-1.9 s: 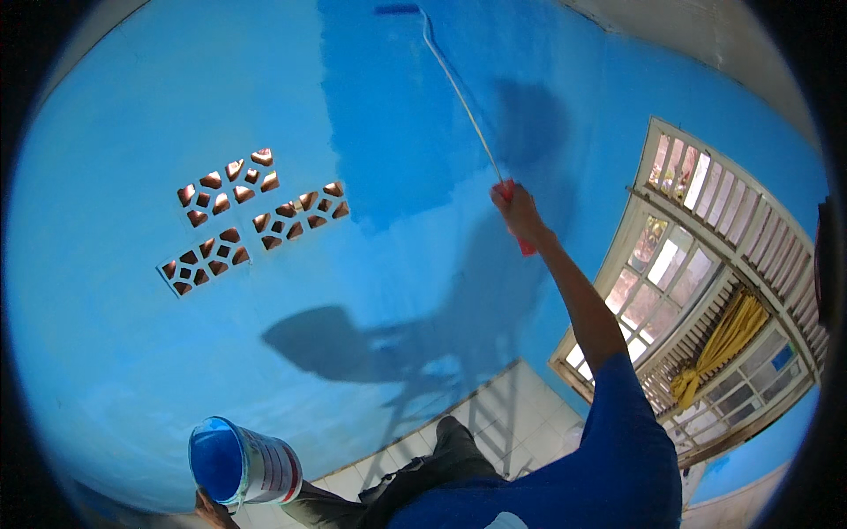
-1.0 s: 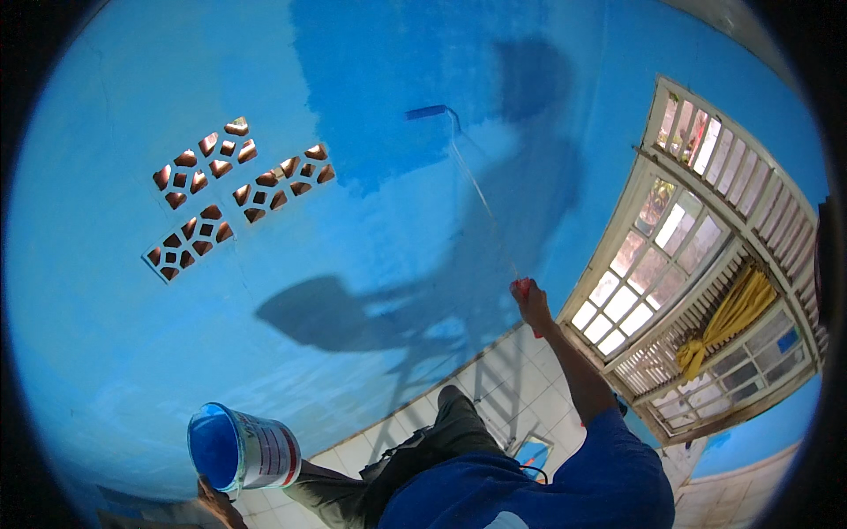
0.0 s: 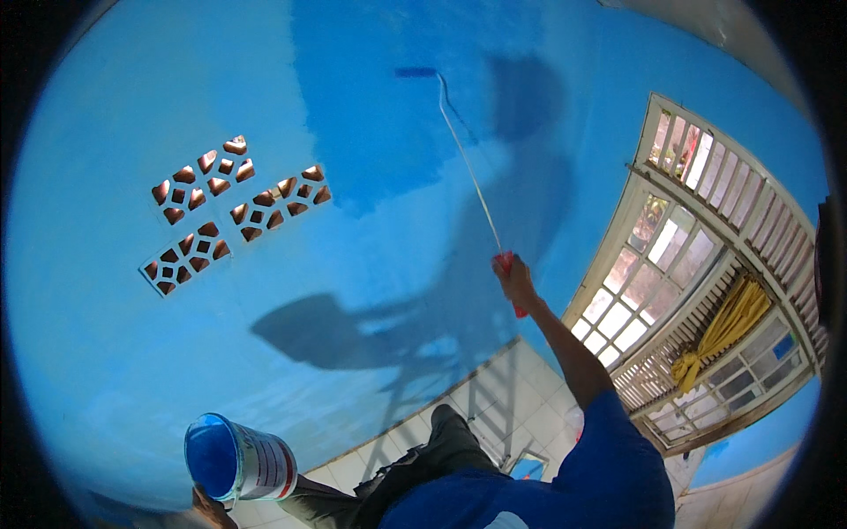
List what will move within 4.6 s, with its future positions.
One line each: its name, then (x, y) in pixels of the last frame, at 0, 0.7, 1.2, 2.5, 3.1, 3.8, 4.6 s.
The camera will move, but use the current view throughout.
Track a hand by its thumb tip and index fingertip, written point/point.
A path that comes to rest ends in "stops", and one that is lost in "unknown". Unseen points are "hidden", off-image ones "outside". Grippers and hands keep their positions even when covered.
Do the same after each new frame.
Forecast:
long paint roller with red handle: (475, 179) (485, 150) (483, 138) (489, 112) (494, 114) (485, 75) (478, 166)
right hand: (494, 258)/(503, 258) (504, 227)/(512, 227) (506, 217)/(511, 216) (514, 194)/(519, 197) (516, 188)/(523, 191) (505, 150)/(513, 152) (513, 250)/(522, 248)

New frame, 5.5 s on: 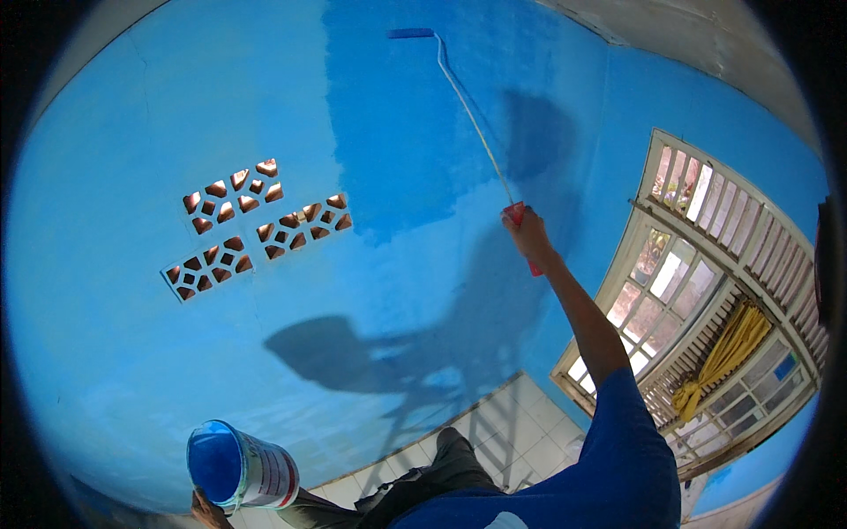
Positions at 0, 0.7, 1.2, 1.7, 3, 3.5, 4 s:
long paint roller with red handle: (482, 136) (478, 149) (475, 134) (473, 135) (467, 68) (465, 73) (466, 92)
right hand: (504, 220)/(511, 221) (499, 232)/(506, 228) (491, 215)/(502, 216) (492, 215)/(504, 223) (483, 141)/(492, 149) (484, 151)/(494, 160) (490, 173)/(500, 175)

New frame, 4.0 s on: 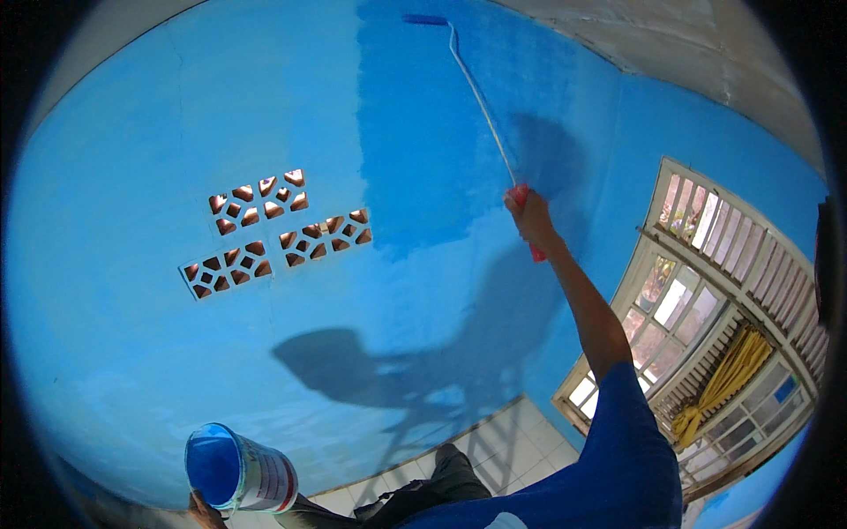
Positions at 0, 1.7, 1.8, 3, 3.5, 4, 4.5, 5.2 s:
long paint roller with red handle: (488, 119) (459, 196) (468, 202) (498, 251) (517, 177) (516, 173) (509, 161) (507, 155)
left hand: (206, 501)/(196, 490) (204, 496)/(198, 488) (206, 495)/(199, 486) (201, 482)/(194, 473) (202, 478)/(195, 469) (204, 478)/(198, 470) (203, 481)/(200, 475) (202, 488)/(199, 482)
right hand: (507, 197)/(516, 200) (485, 268)/(494, 266) (490, 285)/(498, 283) (510, 335)/(519, 333) (520, 248)/(526, 252) (518, 242)/(530, 244) (515, 232)/(525, 235) (509, 230)/(520, 233)

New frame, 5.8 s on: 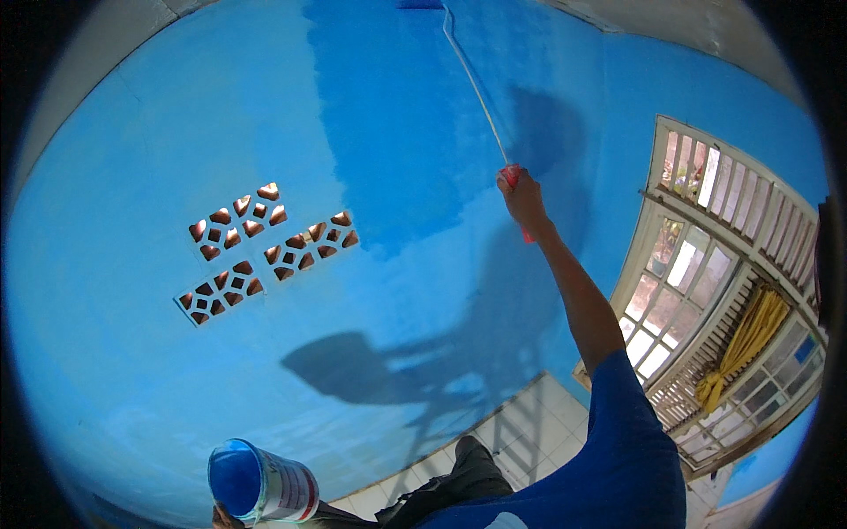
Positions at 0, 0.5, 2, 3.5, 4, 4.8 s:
long paint roller with red handle: (483, 103) (478, 76) (481, 94) (467, 174) (465, 163) (474, 164)
right hand: (499, 178)/(512, 177) (494, 147)/(501, 151) (509, 171)/(516, 175) (490, 258)/(503, 257) (489, 247)/(504, 242) (493, 249)/(500, 248)

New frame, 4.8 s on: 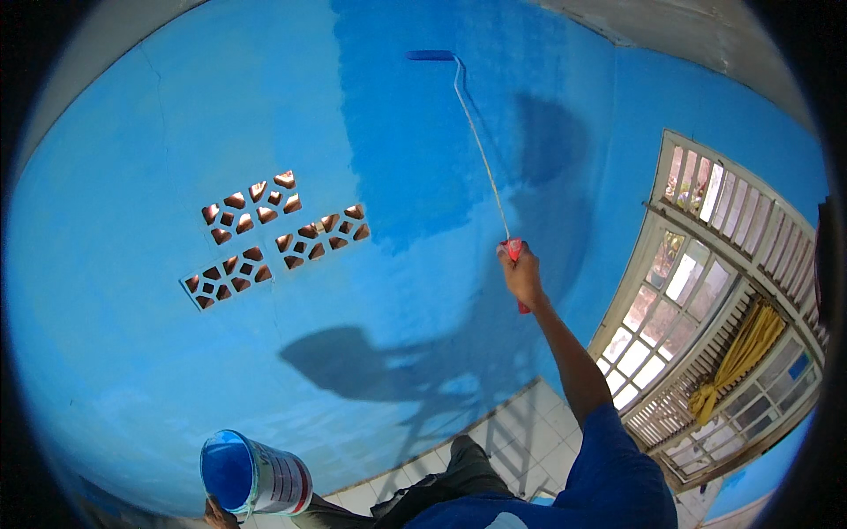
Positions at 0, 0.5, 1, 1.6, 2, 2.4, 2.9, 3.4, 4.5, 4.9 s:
long paint roller with red handle: (487, 165) (487, 154) (475, 94) (477, 86) (476, 76) (467, 88) (475, 78) (475, 140) (501, 231) (493, 221)
left hand: (214, 502)/(221, 506) (216, 499)/(222, 502) (215, 498)/(220, 501) (215, 499)/(220, 501) (216, 500)/(219, 500) (216, 501)/(218, 501) (214, 494)/(215, 494) (215, 495)/(215, 494) (207, 497)/(205, 494) (206, 497)/(204, 493)
right hand: (501, 249)/(507, 248) (504, 234)/(513, 234) (491, 169)/(501, 170) (490, 159)/(500, 164) (489, 150)/(497, 161) (483, 161)/(490, 172) (500, 155)/(510, 161) (503, 225)/(514, 220) (509, 312)/(517, 314) (503, 300)/(514, 303)

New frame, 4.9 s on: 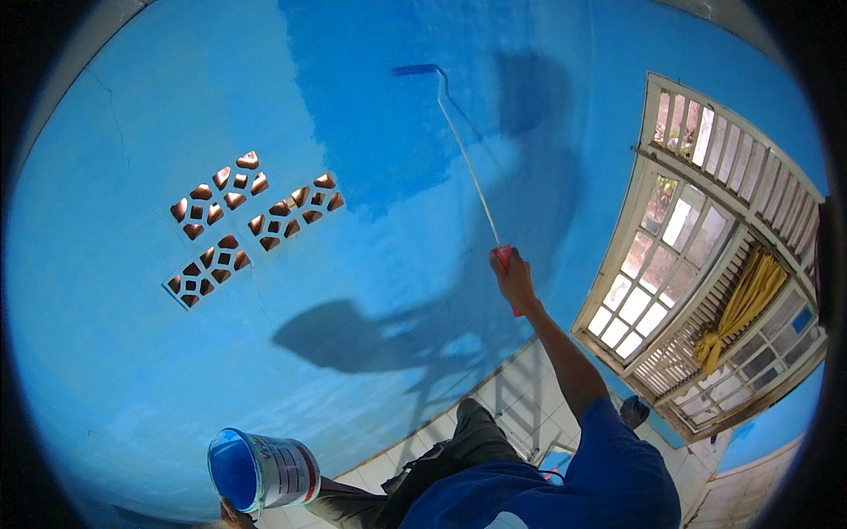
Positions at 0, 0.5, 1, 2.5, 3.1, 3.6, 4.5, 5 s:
long paint roller with red handle: (472, 173) (475, 162) (468, 130) (476, 181) (475, 167) (465, 219) (463, 275) (483, 228)
right hand: (492, 256)/(504, 258) (497, 243)/(511, 239) (486, 211)/(494, 212) (507, 259)/(515, 256) (509, 252)/(517, 244) (503, 300)/(515, 296) (504, 345)/(516, 340) (516, 302)/(527, 298)

